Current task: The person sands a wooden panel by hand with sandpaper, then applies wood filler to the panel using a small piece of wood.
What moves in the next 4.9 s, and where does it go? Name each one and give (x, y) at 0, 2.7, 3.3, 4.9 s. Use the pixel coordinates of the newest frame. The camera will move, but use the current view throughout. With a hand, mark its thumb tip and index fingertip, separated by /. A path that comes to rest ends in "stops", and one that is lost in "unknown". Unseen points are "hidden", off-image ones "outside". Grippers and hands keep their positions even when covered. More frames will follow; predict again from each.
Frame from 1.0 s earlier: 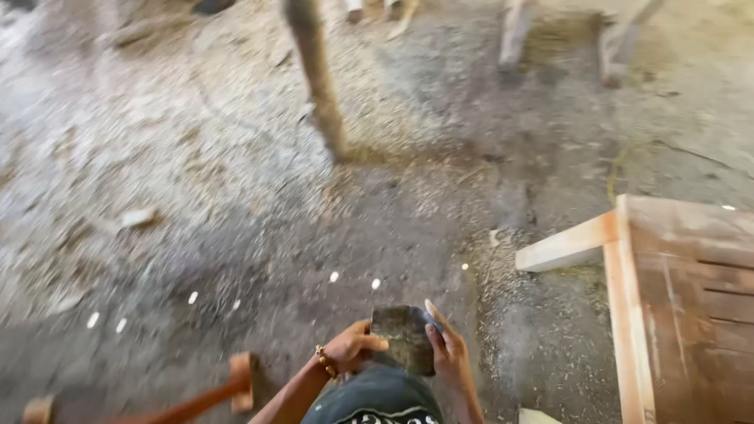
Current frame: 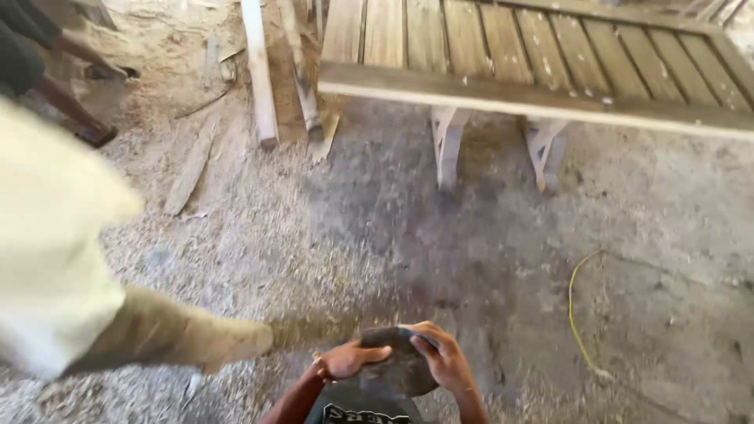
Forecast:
folded sandpaper: (397, 360) (335, 10) (383, 48) (366, 83)
left hand: (384, 340)/(397, 341) (351, 19)/(343, 7) (372, 57)/(372, 68) (323, 70)/(320, 86)
right hand: (414, 338)/(407, 329) (431, 70)/(434, 73) (402, 22)/(384, 33) (367, 89)/(385, 77)

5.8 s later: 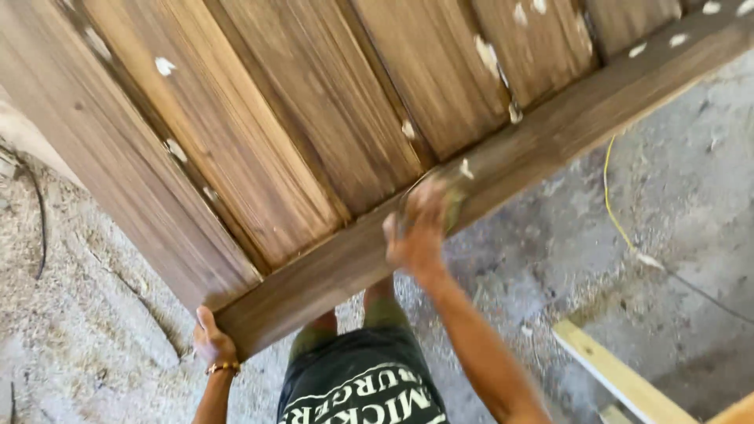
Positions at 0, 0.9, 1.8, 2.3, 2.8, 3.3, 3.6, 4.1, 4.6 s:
folded sandpaper: (431, 204) (394, 237) (702, 23) (704, 18) (665, 48) outside outside outside outside
left hand: (203, 304)/(216, 303) (206, 307)/(200, 311) (498, 179)/(483, 139) (499, 179)/(483, 139) (519, 164)/(504, 124) (627, 100)/(620, 57) (638, 90)/(631, 45) (641, 84)/(636, 38) (644, 72)/(634, 35)
right hand: (454, 152)/(495, 136) (398, 217)/(412, 206) (656, 27)/(700, 5) (643, 37)/(681, 12) (638, 50)/(652, 40) outside outside (739, 2)/outside outside

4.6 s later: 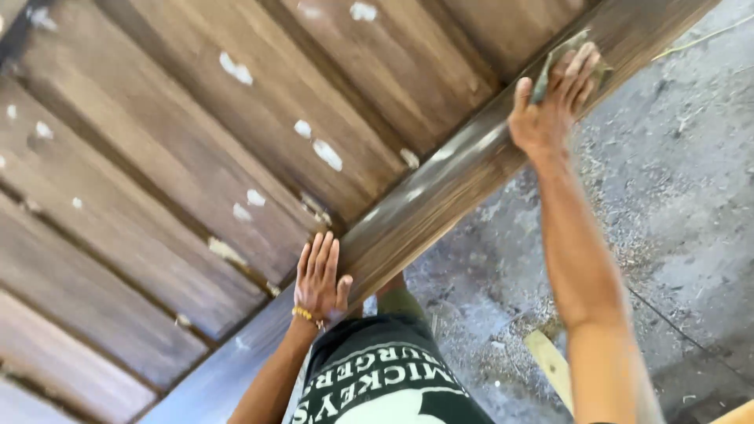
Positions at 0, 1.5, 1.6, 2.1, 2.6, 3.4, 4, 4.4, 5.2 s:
folded sandpaper: (570, 72) outside outside outside outside outside outside outside outside
left hand: (348, 275)/(331, 241) (517, 119)/(491, 82) (519, 119)/(493, 81) (517, 120)/(490, 83) (636, 39)/outside outside outside outside outside
right hand: (502, 106)/(548, 74) outside outside outside outside outside outside outside outside

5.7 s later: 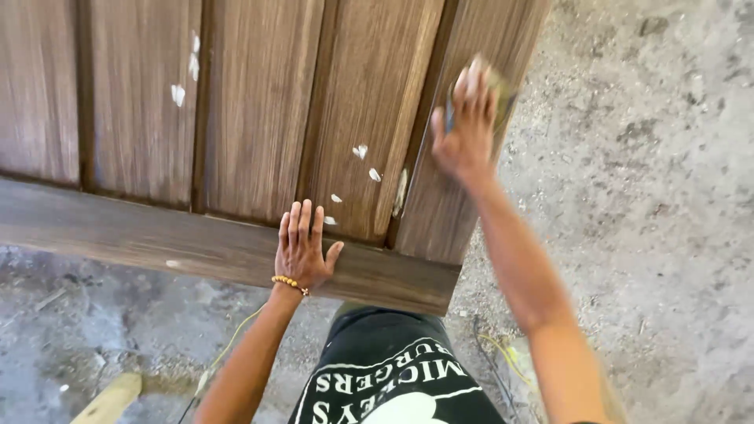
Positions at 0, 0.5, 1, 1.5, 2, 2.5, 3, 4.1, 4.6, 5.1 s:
folded sandpaper: (477, 94) outside outside outside (406, 184) (472, 61) outside outside outside outside
left hand: (341, 245)/(317, 209) (325, 221)/(292, 193) (326, 214)/(296, 190) (324, 215)/(294, 190) (318, 220)/(278, 197) (212, 73)/(160, 27) outside outside outside outside
right hand: (430, 125)/(455, 86) outside outside outside (379, 205)/(389, 167) (433, 74)/(468, 36) outside outside outside outside

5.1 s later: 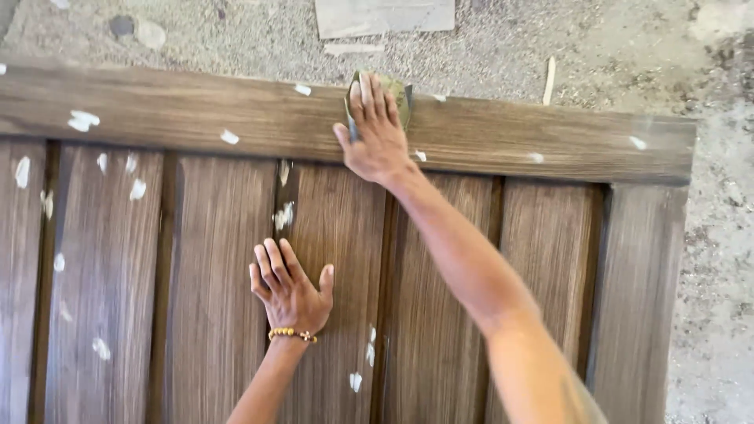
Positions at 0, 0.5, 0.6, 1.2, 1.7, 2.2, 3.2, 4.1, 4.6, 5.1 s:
folded sandpaper: (379, 104) (396, 120) (493, 133) (431, 121) (504, 126) (266, 95) (272, 104) (227, 114) (75, 114) (40, 128)
left hand: (328, 263)/(278, 237) (328, 263)/(275, 238) (328, 263)/(276, 238) (329, 264)/(274, 241) (317, 272)/(262, 241) (2, 191)/outside outside outside outside outside
right hand: (361, 122)/(373, 88) (376, 147)/(388, 102) (444, 137)/(468, 96) (402, 132)/(425, 94) (458, 130)/(500, 111) (251, 111)/(282, 85) (233, 110)/(258, 84) (199, 115)/(206, 80) (48, 120)/(76, 98) (18, 131)/(54, 107)

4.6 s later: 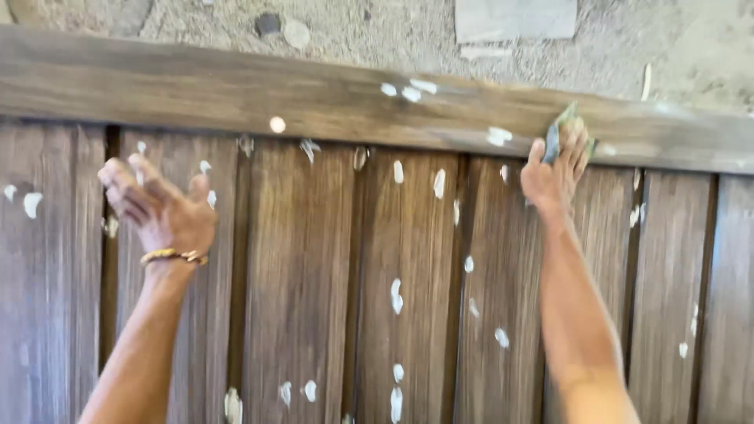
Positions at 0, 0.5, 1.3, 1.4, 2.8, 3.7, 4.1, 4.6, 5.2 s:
folded sandpaper: (568, 135) (514, 147) (351, 100) (436, 100) (547, 108) outside (184, 77) outside outside
left hand: (220, 180)/(154, 158) (196, 181)/(132, 154) (196, 181)/(133, 155) (197, 182)/(133, 157) (199, 179)/(135, 153) (28, 231)/outside outside outside outside
right hand: (513, 140)/(536, 120) (489, 150)/(521, 129) (345, 119)/(364, 75) (400, 117)/(417, 80) (490, 123)/(514, 98) outside (148, 82)/(173, 57) outside outside

